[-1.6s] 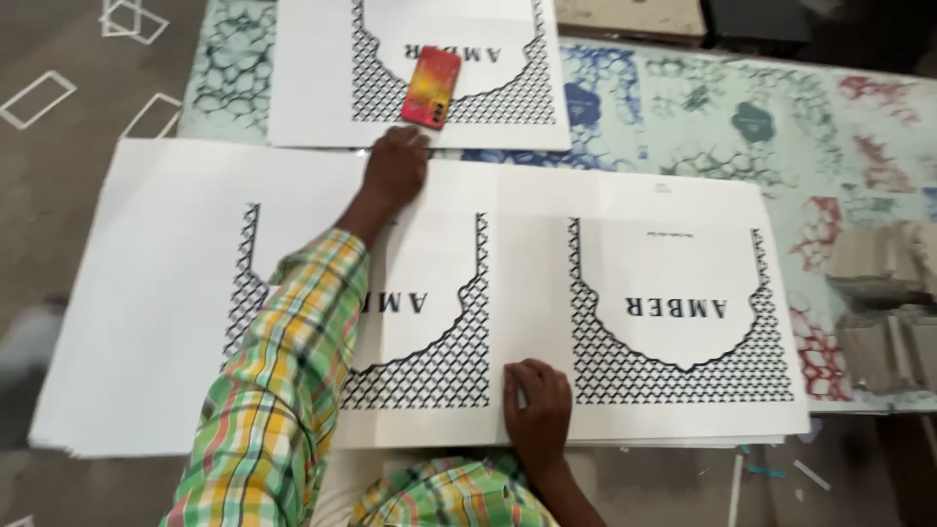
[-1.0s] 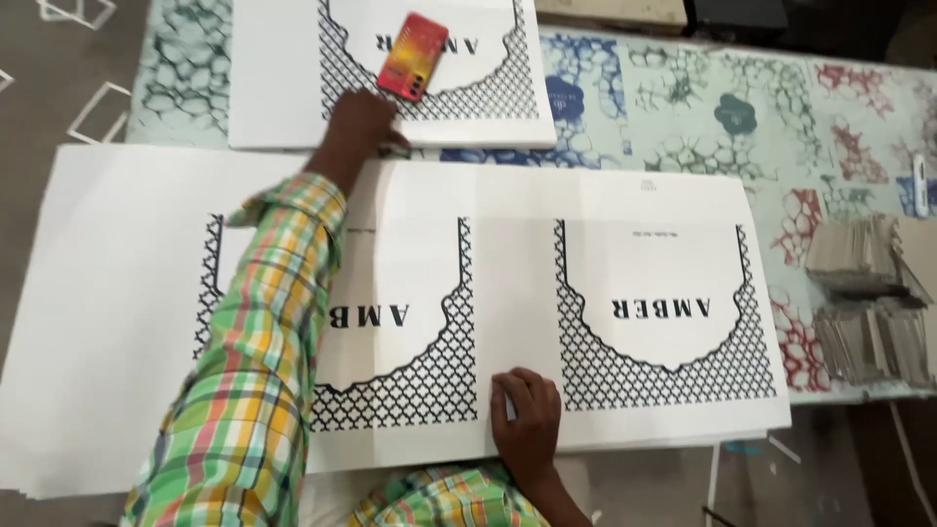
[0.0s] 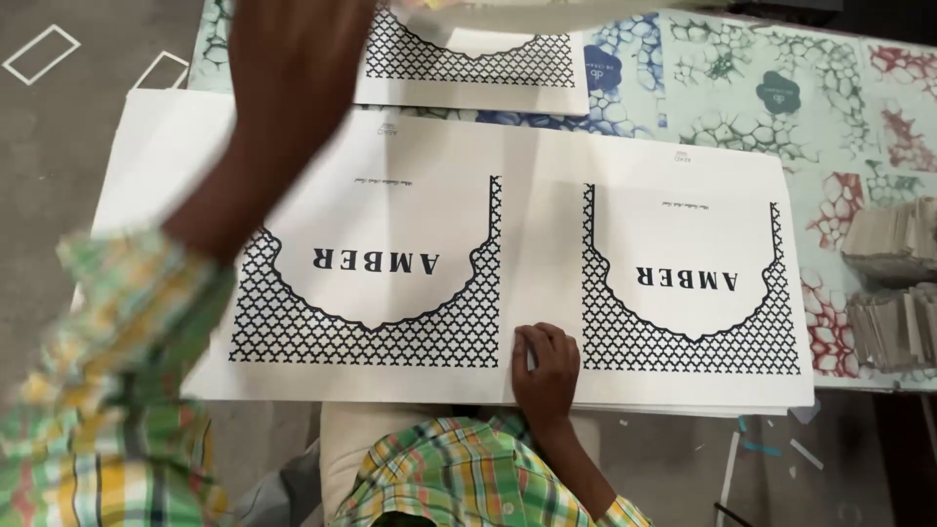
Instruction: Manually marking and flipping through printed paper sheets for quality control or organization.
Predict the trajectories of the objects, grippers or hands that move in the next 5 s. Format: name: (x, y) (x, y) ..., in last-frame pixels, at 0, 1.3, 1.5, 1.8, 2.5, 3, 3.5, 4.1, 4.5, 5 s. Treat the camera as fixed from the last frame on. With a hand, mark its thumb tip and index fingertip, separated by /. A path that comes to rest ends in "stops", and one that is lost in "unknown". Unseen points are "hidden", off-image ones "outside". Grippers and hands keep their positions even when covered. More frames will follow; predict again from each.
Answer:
white AMBER printed sheet: (476, 13) (303, 233) (300, 230) (300, 241) (291, 239) stops
left hand: (345, 74)/(359, 64) (309, 394)/(313, 374) (310, 395)/(314, 374) (316, 387)/(313, 373) (484, 279)/(483, 259) (491, 264)/(504, 246) (490, 269)/(510, 248) (497, 267)/(511, 257) (513, 286)/(516, 233) (527, 297)/(510, 219)
right hand: (519, 338)/(522, 331) (494, 322)/(515, 286) (493, 325)/(516, 284) (492, 335)/(509, 297) (494, 334)/(508, 295) (498, 283)/(501, 277) (498, 276)/(505, 266) (502, 275)/(511, 271) (480, 286)/(510, 247) (479, 281)/(483, 247)

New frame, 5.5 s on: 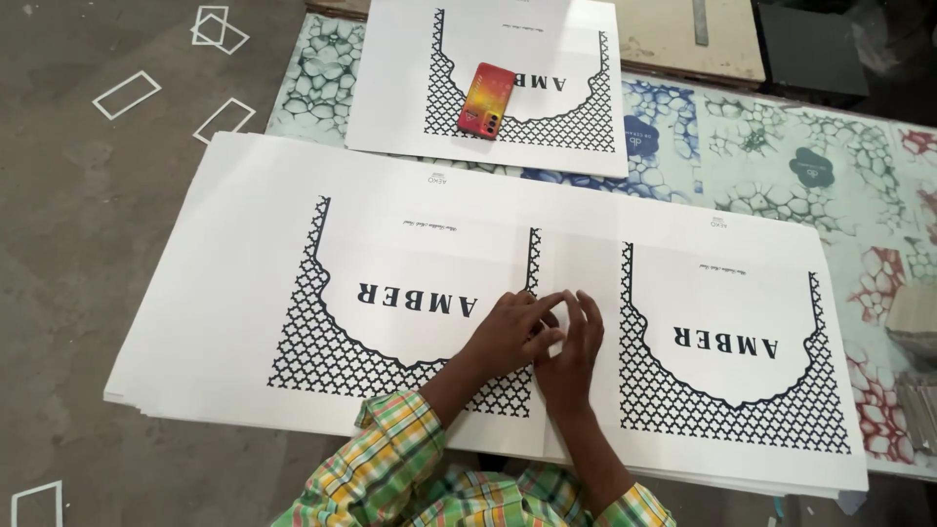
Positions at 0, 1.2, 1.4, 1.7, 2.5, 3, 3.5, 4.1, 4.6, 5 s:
white AMBER printed sheet: hidden (589, 66) (589, 66) (585, 68) (822, 224) (747, 289) (711, 338) (696, 330) stops
left hand: (558, 335)/(565, 292) (577, 345)/(547, 269) (576, 338)/(559, 280) (576, 331)/(564, 291) (559, 319)/(548, 282) (542, 270)/(548, 248) (539, 260)/(545, 225) (548, 271)/(556, 239) stops
right hand: (538, 325)/(569, 296) (553, 232)/(576, 178) (543, 108)/(574, 38) (553, 95)/(557, 85) (810, 308)/(831, 280) (725, 396)/(710, 369) (661, 455)/(645, 432) (648, 449)/(630, 433) (653, 445)/(634, 432) (649, 469)/(635, 474)

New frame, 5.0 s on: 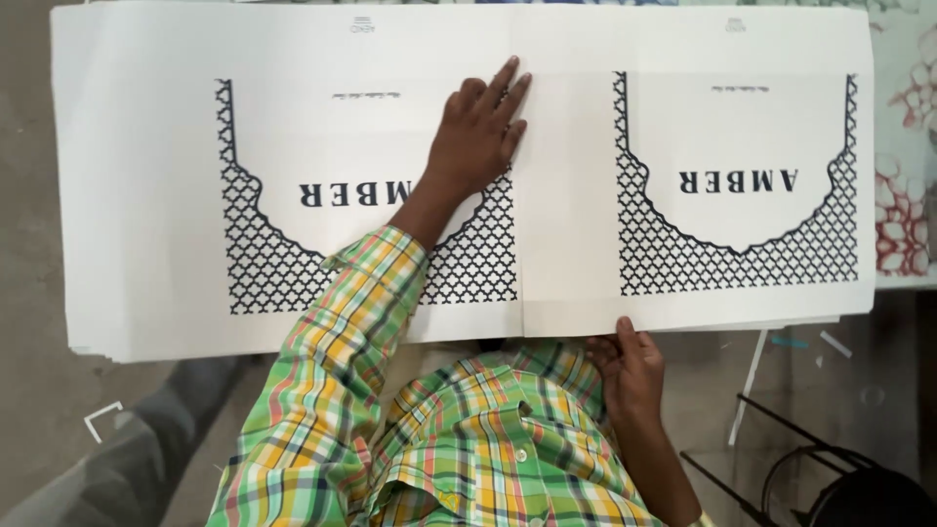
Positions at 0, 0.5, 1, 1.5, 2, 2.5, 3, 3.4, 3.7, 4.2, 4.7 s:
left hand: (522, 128)/(526, 78) (524, 140)/(523, 93) (522, 142)/(521, 95) (521, 145)/(519, 98) (525, 136)/(521, 102) (523, 133)/(516, 83) (523, 136)/(517, 86) (527, 129)/(524, 76) (528, 90)/(522, 37) (537, 172)/(522, 107) (504, 323)/(495, 273)
right hand: (627, 324)/(613, 329) (627, 327)/(613, 344) (625, 327)/(612, 345) (625, 329)/(611, 348) (540, 353)/(551, 328) (526, 352)/(532, 312) (523, 350)/(530, 313) (522, 348)/(530, 313) (526, 360)/(536, 325) (525, 353)/(535, 313) (538, 306)/(542, 308)

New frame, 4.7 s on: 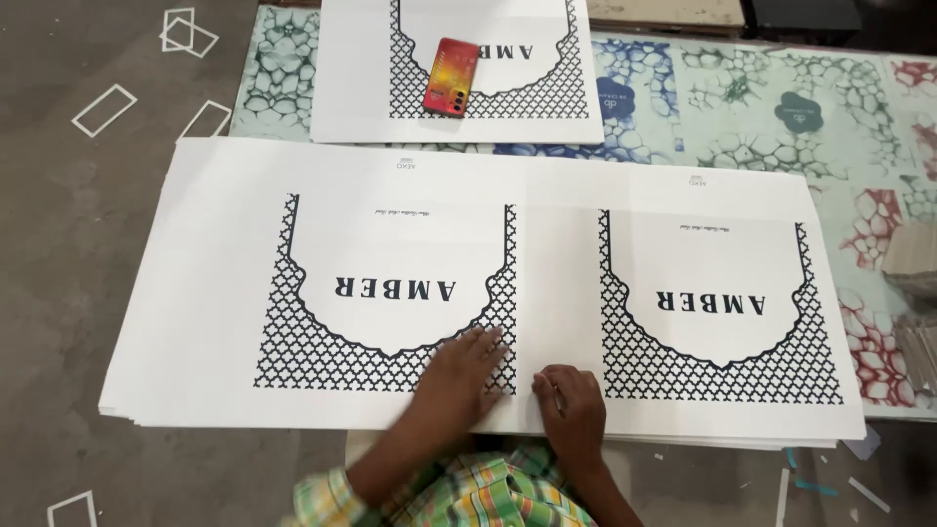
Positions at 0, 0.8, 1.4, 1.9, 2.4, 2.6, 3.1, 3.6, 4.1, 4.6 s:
white AMBER printed sheet: (454, 48) (467, 36) outside (384, 188) (338, 276) (334, 276) (328, 274) (315, 263) stops
red and yellow smartphone: (451, 78) (456, 76) (441, 59) (422, 39) stops
left hand: (505, 392)/(498, 345) (429, 133)/(416, 120) outside (302, 314)/(327, 294) (295, 427)/(303, 394) (289, 431)/(295, 393) (292, 427)/(293, 382) (456, 342)/(452, 308) (506, 286)/(507, 266) (497, 290)/(504, 243)
right hand: (536, 380)/(540, 383) (540, 373)/(544, 380) (542, 367)/(547, 373) (550, 362)/(553, 363) (530, 353)/(546, 321) (518, 352)/(538, 316) (512, 359)/(534, 317) (508, 351)/(533, 310) (506, 324)/(524, 286) (498, 286)/(499, 279)

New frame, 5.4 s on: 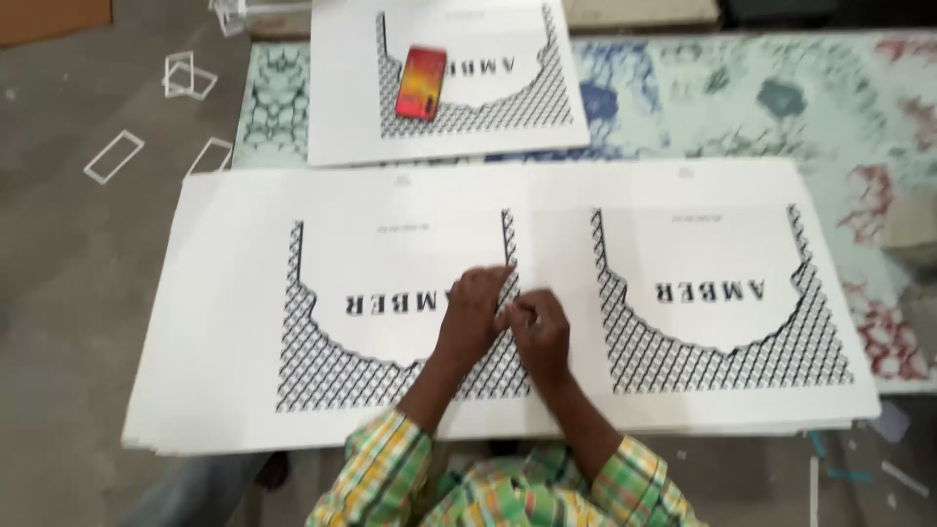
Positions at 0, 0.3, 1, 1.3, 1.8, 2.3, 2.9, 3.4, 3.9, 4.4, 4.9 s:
left hand: (515, 312)/(510, 270) (514, 315)/(510, 269) (505, 296)/(505, 289) (501, 287)/(497, 283) (500, 288)/(496, 284) (506, 290)/(504, 284) (498, 290)/(495, 287) (508, 290)/(500, 285) (505, 287)/(499, 285) (506, 287)/(503, 278) (501, 287)/(497, 288)
right hand: (514, 306)/(519, 310) (510, 308)/(512, 308) (513, 303)/(516, 292) (513, 296)/(508, 282) (516, 295)/(511, 285) (519, 297)/(515, 287) (515, 301)/(505, 284) (518, 296)/(514, 283) (518, 298)/(512, 285) (521, 296)/(518, 283) (515, 301)/(509, 285)

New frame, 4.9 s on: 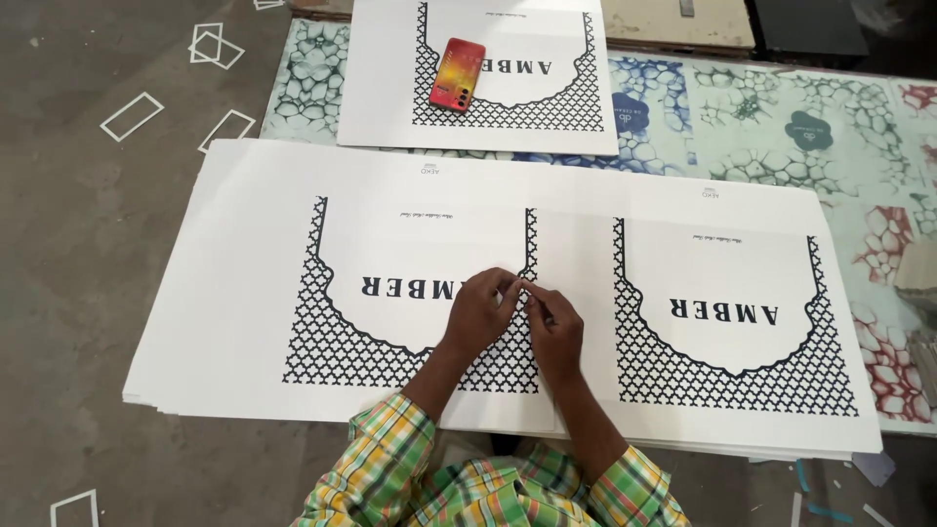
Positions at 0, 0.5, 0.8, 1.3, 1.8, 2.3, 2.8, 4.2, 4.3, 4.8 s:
white AMBER printed sheet: hidden hidden hidden hidden hidden (538, 3) (538, 3) outside outside (724, 283)
left hand: (518, 283)/(514, 284) (519, 289)/(511, 290) (517, 290)/(511, 289) (521, 286)/(516, 281) (517, 292)/(511, 293) (512, 287)/(506, 293) (527, 274)/(518, 282) (524, 201)/(525, 197) (525, 202)/(527, 198) (536, 221)/(536, 216)
right hand: (530, 299)/(526, 283) (534, 303)/(526, 286) (531, 302)/(526, 287) (531, 300)/(528, 284) (531, 305)/(527, 288) (527, 304)/(524, 292) (532, 302)/(531, 292) (699, 59)/(712, 55) (783, 130)/(805, 119) (682, 409)/(679, 407)

